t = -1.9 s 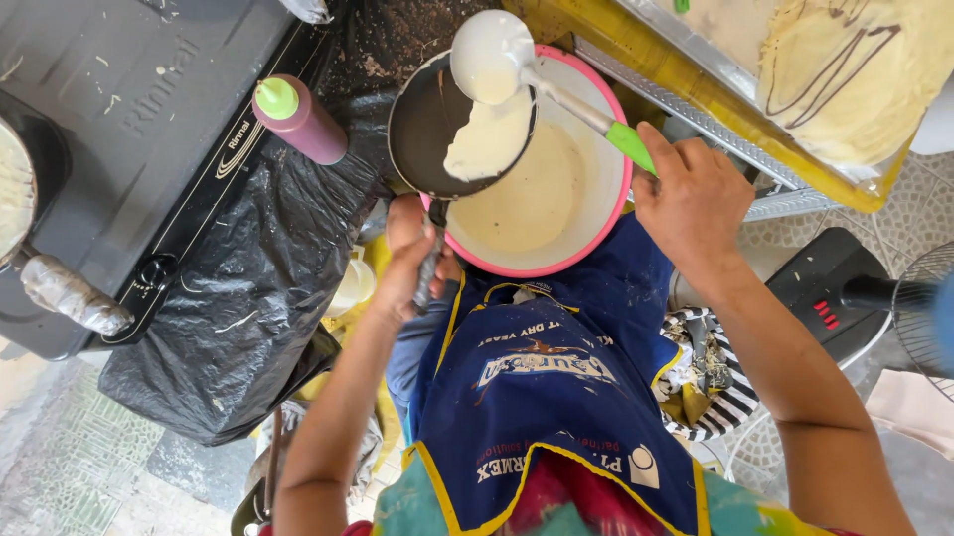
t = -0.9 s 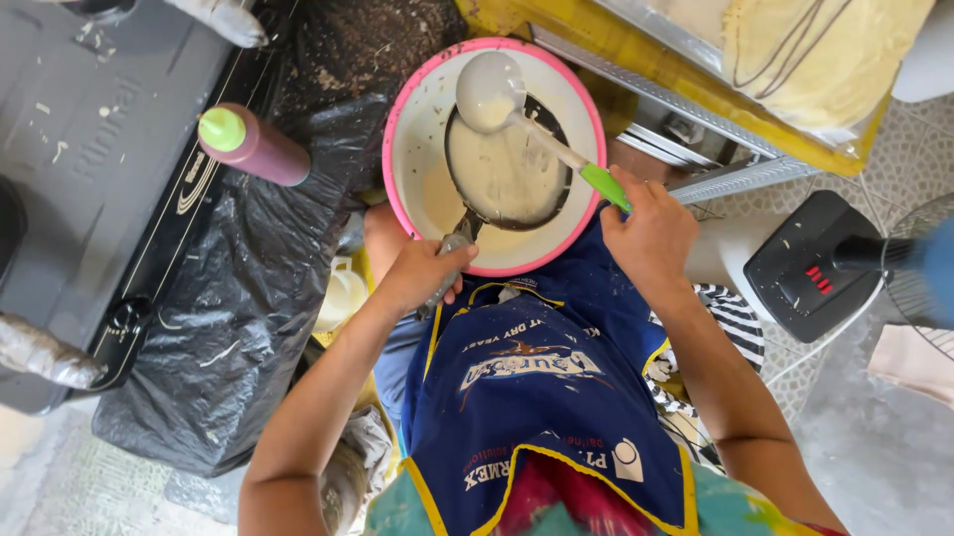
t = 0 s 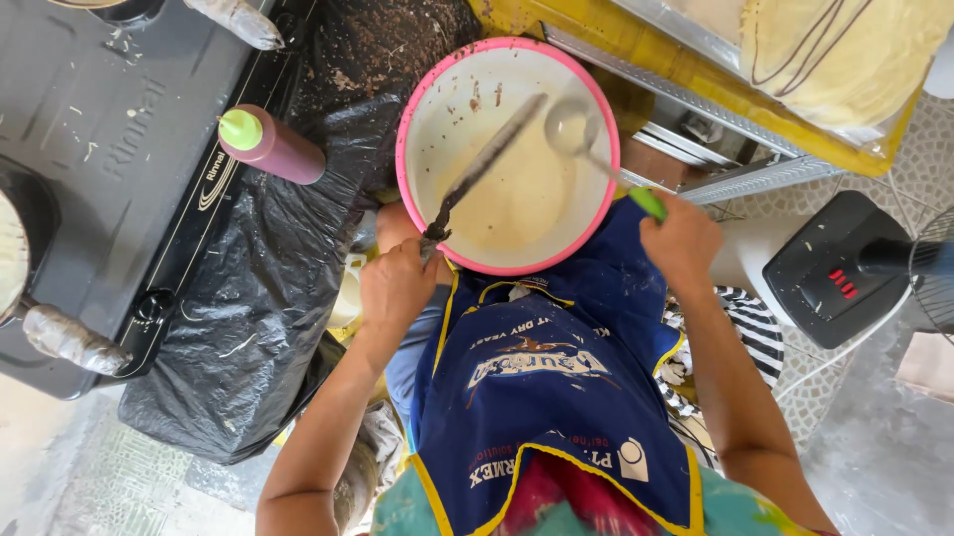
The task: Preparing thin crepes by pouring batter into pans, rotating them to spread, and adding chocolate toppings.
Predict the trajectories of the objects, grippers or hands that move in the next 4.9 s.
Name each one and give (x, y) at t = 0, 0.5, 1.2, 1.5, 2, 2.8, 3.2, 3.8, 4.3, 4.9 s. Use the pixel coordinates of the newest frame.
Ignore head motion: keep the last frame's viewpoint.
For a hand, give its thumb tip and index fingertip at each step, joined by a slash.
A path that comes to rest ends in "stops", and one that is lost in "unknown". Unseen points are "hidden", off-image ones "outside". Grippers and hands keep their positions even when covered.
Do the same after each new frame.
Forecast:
black crepe pan with wrapped handle: (492, 155) (522, 168) (517, 185) (510, 165) (485, 160) (410, 157) (11, 205) outside stops
black crepe pan with wrapped handle: (12, 253) (12, 253) (12, 253) (12, 253) (12, 253) outside outside outside outside outside
metal ladle with green handle: (604, 167) (568, 229) (564, 243) (565, 244) (571, 253) stops
thin crepe with chocolate lines: (10, 253) (10, 253) (10, 253) (10, 253) (10, 253) outside outside (701, 21) hidden hidden
left hand: (439, 260)/(411, 262) (439, 257)/(415, 251) (447, 271)/(435, 276) (441, 258)/(438, 258) (426, 283)/(422, 277) (351, 287)/(362, 290) (93, 317)/(137, 315) (88, 404)/(142, 342) (289, 346)/(339, 351) (408, 298)/(438, 307)
right hand: (651, 219)/(654, 195) (602, 258)/(591, 239) (594, 273)/(594, 248) (584, 274)/(591, 244) (337, 338)/(324, 332) (7, 348)/(33, 359) (108, 208)/(77, 222) (730, 209)/(692, 166) (838, 120)/(891, 67) (871, 78)/(942, 5)

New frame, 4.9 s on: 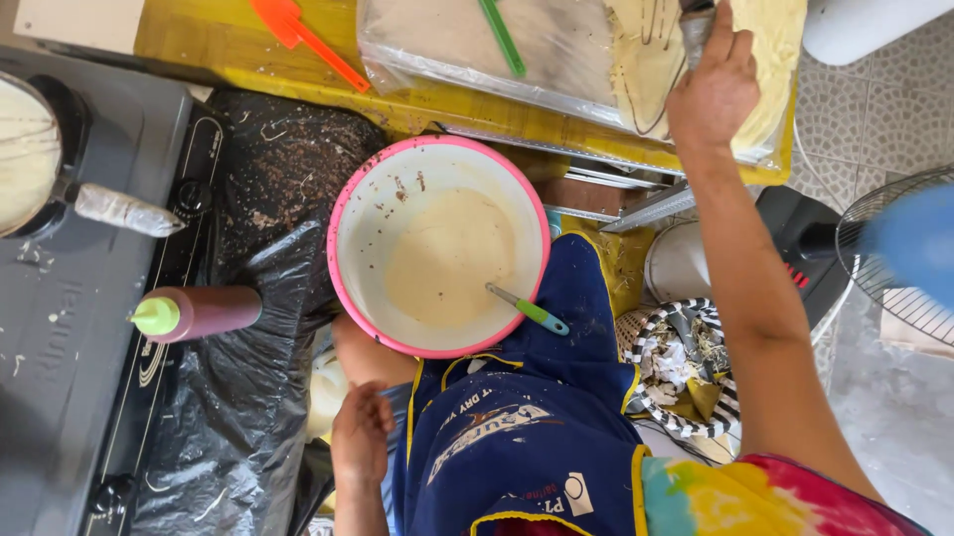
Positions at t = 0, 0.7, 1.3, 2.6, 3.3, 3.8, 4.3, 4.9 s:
black crepe pan with wrapped handle: (696, 12) (79, 449) (223, 366) (176, 353) (331, 269) (519, 255) (478, 241) (386, 254)
metal ladle with green handle: (525, 307) (525, 307) (525, 307) (525, 307) (525, 307) (525, 307) (525, 307) (513, 284)
chocolate squeeze bottle with green cap: (197, 313) (197, 313) (203, 267) (276, 235) (209, 287) stops
left hand: (349, 386)/(382, 386) (326, 487)/(292, 464) (301, 477)/(318, 473) (287, 483)/(294, 469) (357, 433)/(364, 431) (472, 405)/(472, 405) (445, 386)/(447, 390) (398, 391)/(399, 404)
right hand: (706, 72)/(731, 2) (293, 326)/(316, 361) (219, 270)/(180, 219) (291, 266)/(270, 209) (410, 191)/(404, 183) (649, 259)/(651, 220) (708, 378)/(733, 347) (532, 311)/(544, 285)

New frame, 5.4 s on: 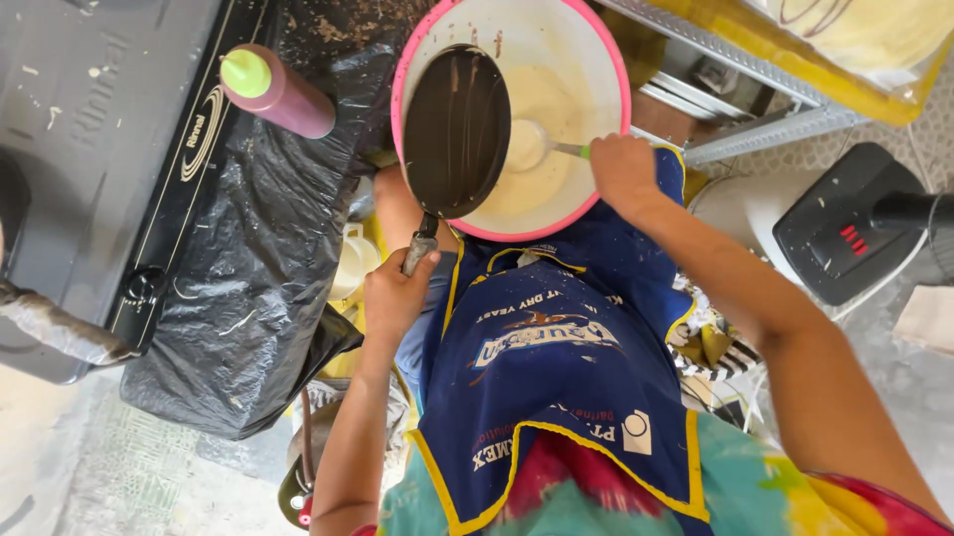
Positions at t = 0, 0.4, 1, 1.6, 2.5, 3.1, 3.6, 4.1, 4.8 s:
black crepe pan with wrapped handle: (456, 131) (460, 112) (414, 80) (437, 57) (564, 110) (541, 104) (532, 128) (514, 119) (514, 108)
metal ladle with green handle: (566, 149) (612, 133) (559, 59) (548, 117) (661, 95) (665, 98) (575, 194) (575, 205) (580, 210)
left hand: (435, 256)/(422, 259) (421, 213)/(395, 220) (409, 173)/(425, 199) (480, 209)/(488, 213) (507, 239)/(499, 249) (487, 233)/(480, 240) (446, 226)/(420, 215) (455, 235)/(430, 224) (458, 180)/(438, 142)
right hand: (607, 151)/(606, 155) (706, 157)/(701, 129) (659, 128)/(649, 76) (678, 178)/(652, 137) (721, 187)/(731, 139) (723, 181)/(740, 141) (610, 220)/(609, 207) (592, 222)/(609, 198) outside

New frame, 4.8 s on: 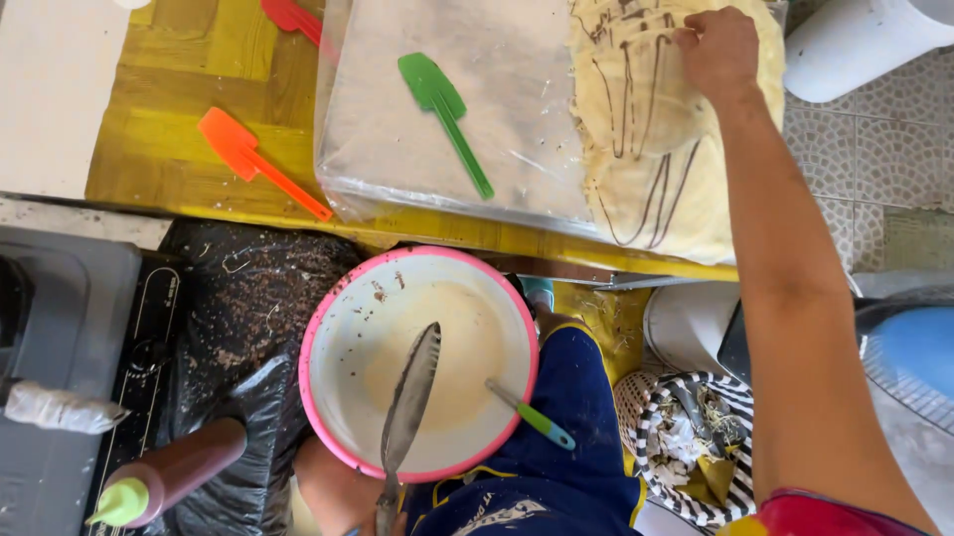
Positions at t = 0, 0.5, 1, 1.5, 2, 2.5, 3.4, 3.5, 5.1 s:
black crepe pan with wrapped handle: (410, 395) (419, 387) (427, 382) (390, 378) (18, 353) outside (1, 389) stops
black crepe pan with wrapped handle: (52, 405) (52, 405) (52, 405) (52, 405) outside (416, 176) (649, 93) (599, 103) (213, 343)
thin crepe with chocolate lines: (648, 82) (650, 69) (644, 83) (643, 97) (641, 116) (639, 143) (639, 143) (639, 143) hidden
thin crepe with chocolate lines: outside outside outside outside (167, 291) (415, 176) hidden hidden (613, 99)
right hand: (680, 36)/(691, 25) (675, 18)/(684, 10) (685, 37)/(683, 19) (247, 318)/(248, 309) outside (568, 308)/(520, 282) (710, 211)/(739, 157) (670, 218)/(693, 169) unknown

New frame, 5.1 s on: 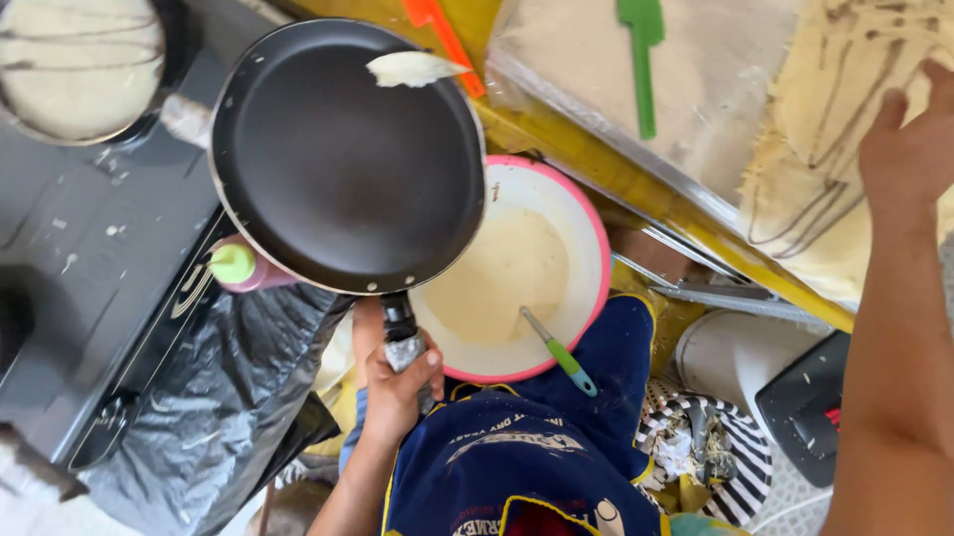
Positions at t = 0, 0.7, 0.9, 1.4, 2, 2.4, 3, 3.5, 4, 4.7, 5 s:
black crepe pan with wrapped handle: (347, 156) (28, 379) (171, 322) (450, 304) (354, 287) (94, 384) (375, 293) (837, 457) (696, 302) (439, 272) (461, 266)
metal ladle with green handle: (556, 350) (556, 350) (556, 350) (556, 350) (556, 350) (556, 350) (556, 350) (556, 350) (556, 350) (582, 296) (600, 324)
chocolate squeeze bottle with green cap: (247, 266) (233, 238) (332, 251) (572, 355) (483, 236) (265, 220) (291, 215) stops
left hand: (434, 358)/(431, 354) (227, 485)/(238, 480) (286, 450)/(293, 463) (436, 422)/(437, 429) (376, 431)/(374, 445) (243, 529)/(248, 526) (378, 476)/(380, 477) (674, 489)/(633, 457) (578, 421)/(563, 425) (411, 389)/(387, 400) (414, 357)/(392, 361)

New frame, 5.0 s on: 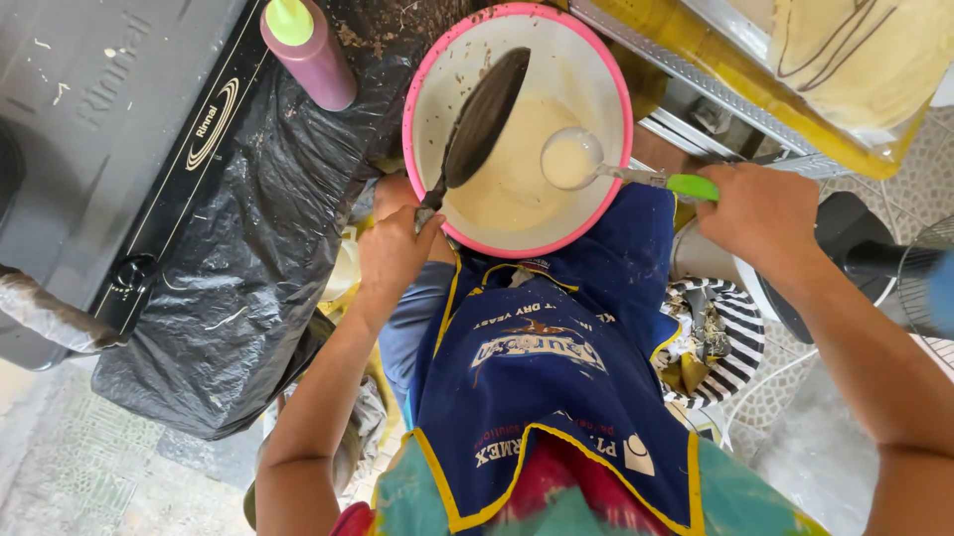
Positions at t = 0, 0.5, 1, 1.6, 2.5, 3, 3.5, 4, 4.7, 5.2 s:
black crepe pan with wrapped handle: (27, 302) (27, 302) (27, 302) (27, 302) (27, 302) (27, 302) (27, 302) (27, 302) outside outside
black crepe pan with wrapped handle: (486, 118) (465, 86) (471, 71) (557, 142) (588, 135) (518, 88) (542, 140) (505, 133) outside outside
metal ladle with green handle: (626, 174) (583, 103) (572, 88) (614, 126) (657, 110) (625, 167) (584, 226) (588, 228) stops
left hand: (438, 216)/(415, 224) (437, 186)/(440, 210) (478, 219)/(491, 232) (509, 221)/(497, 241) (515, 249)/(512, 265) (461, 228)/(432, 228) (447, 249)/(437, 237) (462, 258)/(457, 258) (47, 290)/(88, 287) outside/(14, 298)
right hand: (707, 200)/(707, 184) (677, 175)/(661, 129) (677, 165)/(656, 120) (679, 206)/(686, 162) (710, 201)/(720, 160) (673, 225)/(675, 198) (614, 247)/(611, 226) (258, 313)/(238, 289) (166, 96)/(105, 118) (779, 168)/(760, 162)

